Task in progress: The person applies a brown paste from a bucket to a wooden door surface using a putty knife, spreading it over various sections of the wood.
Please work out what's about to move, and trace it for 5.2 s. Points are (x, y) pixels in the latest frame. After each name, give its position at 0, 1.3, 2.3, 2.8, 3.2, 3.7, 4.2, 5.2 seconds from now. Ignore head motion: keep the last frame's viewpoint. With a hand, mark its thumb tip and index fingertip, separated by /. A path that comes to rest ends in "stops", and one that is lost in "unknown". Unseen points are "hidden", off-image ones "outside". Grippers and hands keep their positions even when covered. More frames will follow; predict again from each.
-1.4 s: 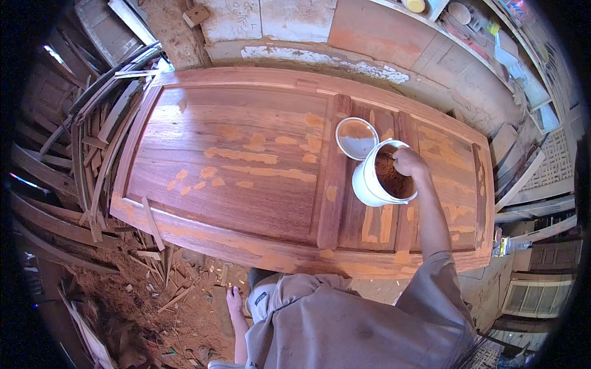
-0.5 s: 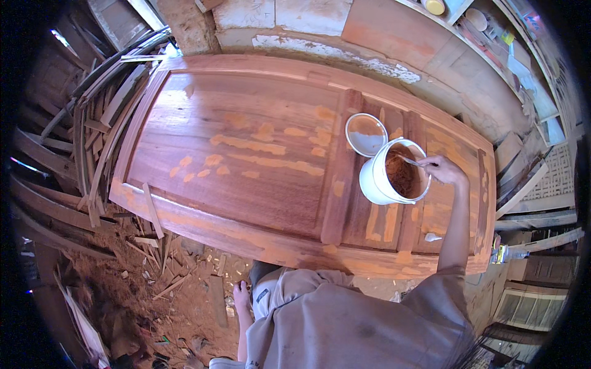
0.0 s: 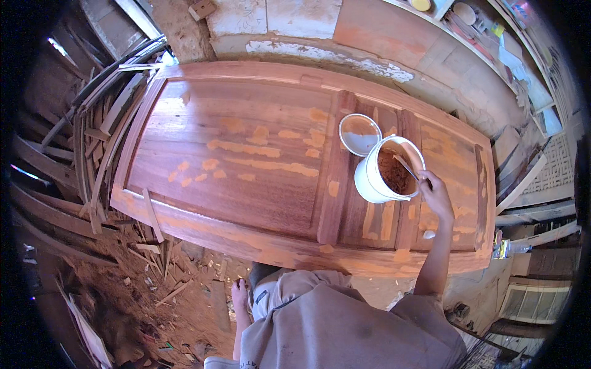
metal putty knife: (413, 173) (405, 180) (240, 207) (204, 213) (204, 166) (202, 158) (200, 157) (186, 156)
left hand: (240, 280)/(242, 281) (242, 279)/(241, 281) (179, 277)/(181, 279) (118, 189)/(120, 189) (123, 176)/(119, 180) stops
right hand: (421, 180)/(418, 178) (407, 191)/(407, 191) (246, 209)/(238, 202) (205, 221)/(206, 213) (199, 181)/(205, 168) (196, 172)/(202, 159) (194, 175)/(200, 159) (184, 171)/(187, 157)

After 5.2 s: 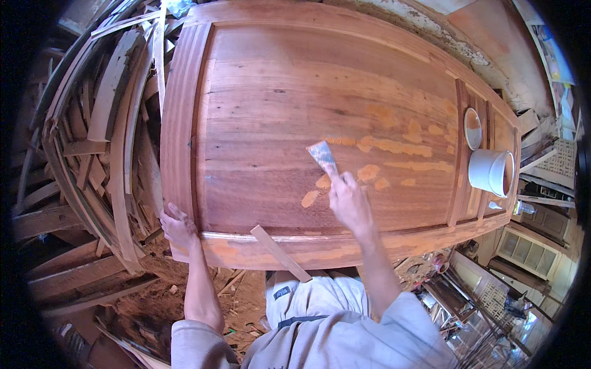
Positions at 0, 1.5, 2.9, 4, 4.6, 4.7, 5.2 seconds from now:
metal putty knife: (328, 162) (322, 153) (315, 161) (300, 140) (306, 156) (297, 158) (282, 154)
right hand: (336, 188)/(331, 164) (318, 180)/(322, 155) (314, 185)/(314, 162) (315, 156)/(307, 144) (314, 178)/(309, 156) (300, 180)/(298, 158) (286, 179)/(284, 155)

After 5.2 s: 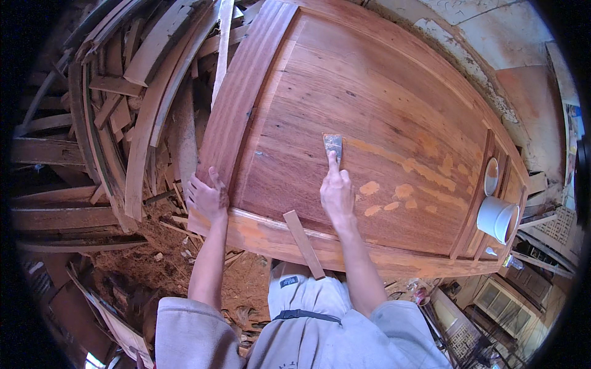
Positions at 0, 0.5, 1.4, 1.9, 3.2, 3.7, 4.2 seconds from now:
metal putty knife: (333, 153) (329, 159) (350, 155) (329, 164) (368, 297) (399, 298) (416, 270)
left hand: (212, 168)/(192, 175) (214, 168)/(193, 175) (214, 169)/(193, 176) (213, 169)/(192, 176) (189, 171)/(182, 177) (235, 251)/(228, 251) (311, 287)/(307, 281)
right hand: (331, 177)/(334, 154) (328, 183)/(329, 161) (356, 175)/(355, 157) (333, 181)/(333, 158) (376, 290)/(368, 292) (414, 294)/(407, 294) (419, 269)/(412, 270)

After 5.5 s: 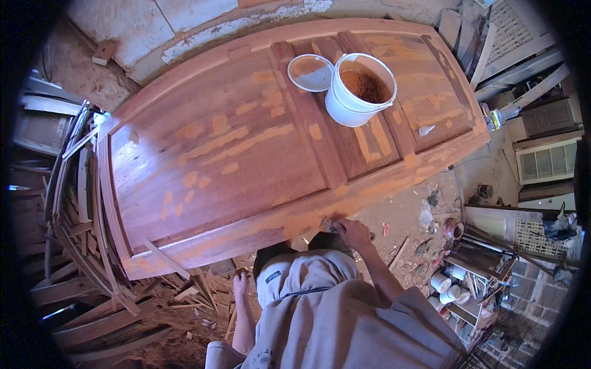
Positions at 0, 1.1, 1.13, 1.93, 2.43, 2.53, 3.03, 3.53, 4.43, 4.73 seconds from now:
metal putty knife: (334, 226) (382, 80) (381, 79) (367, 80) (360, 75) (361, 69) (352, 72) (366, 75) (375, 76) (374, 89)
left hand: (243, 270)/(246, 271) (478, 210)/(504, 175) (480, 202)/(506, 171) (453, 176)/(503, 171) (423, 179)/(489, 176) (419, 178)/(486, 175) (337, 264)/(371, 206) (306, 264)/(310, 262) (308, 265)/(309, 264) (311, 270)/(312, 269)
right hand: (337, 224)/(344, 226) (397, 89)/(385, 77) (396, 87)/(384, 75) (371, 80)/(366, 80) (363, 75)/(362, 75) (366, 73)/(364, 73) (363, 74)/(364, 77) (373, 72)/(377, 79) (380, 87)/(381, 82) (383, 88)/(376, 82)

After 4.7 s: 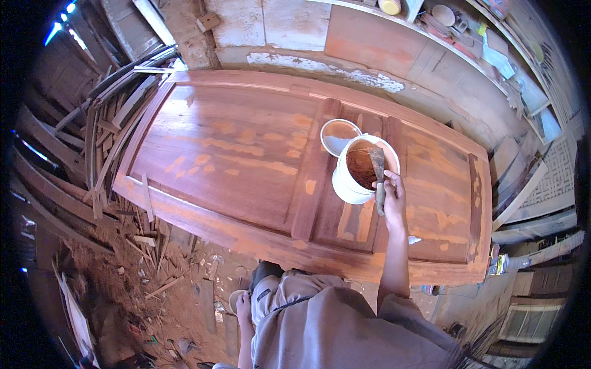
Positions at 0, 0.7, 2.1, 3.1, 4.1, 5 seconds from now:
metal putty knife: (380, 178) (394, 189) (387, 198) (246, 181) (202, 132) (209, 133)
left hand: (246, 292)/(248, 293) (241, 297)/(241, 298) (177, 254)/(180, 257) (155, 243)/(157, 245) (137, 162)/(128, 162) (137, 162)/(128, 162)
right hand: (387, 181)/(385, 174) (403, 194)/(394, 184) (394, 192)/(393, 190) (256, 175)/(249, 174) (197, 139)/(203, 133) (204, 141)/(209, 135)

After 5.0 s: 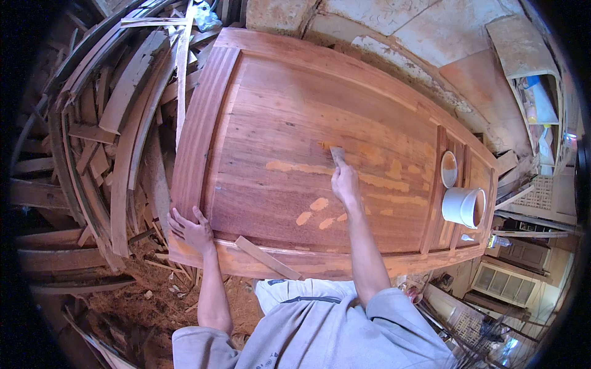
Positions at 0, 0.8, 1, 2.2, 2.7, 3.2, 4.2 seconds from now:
metal putty knife: (338, 158) (348, 162) (351, 161) (337, 144) (333, 145) (384, 159) (341, 169)
right hand: (335, 170)/(334, 159) (346, 175)/(347, 165) (348, 176)/(350, 163) (346, 152)/(337, 143) (347, 151)/(339, 150) (389, 163)/(382, 159) (347, 175)/(345, 165)

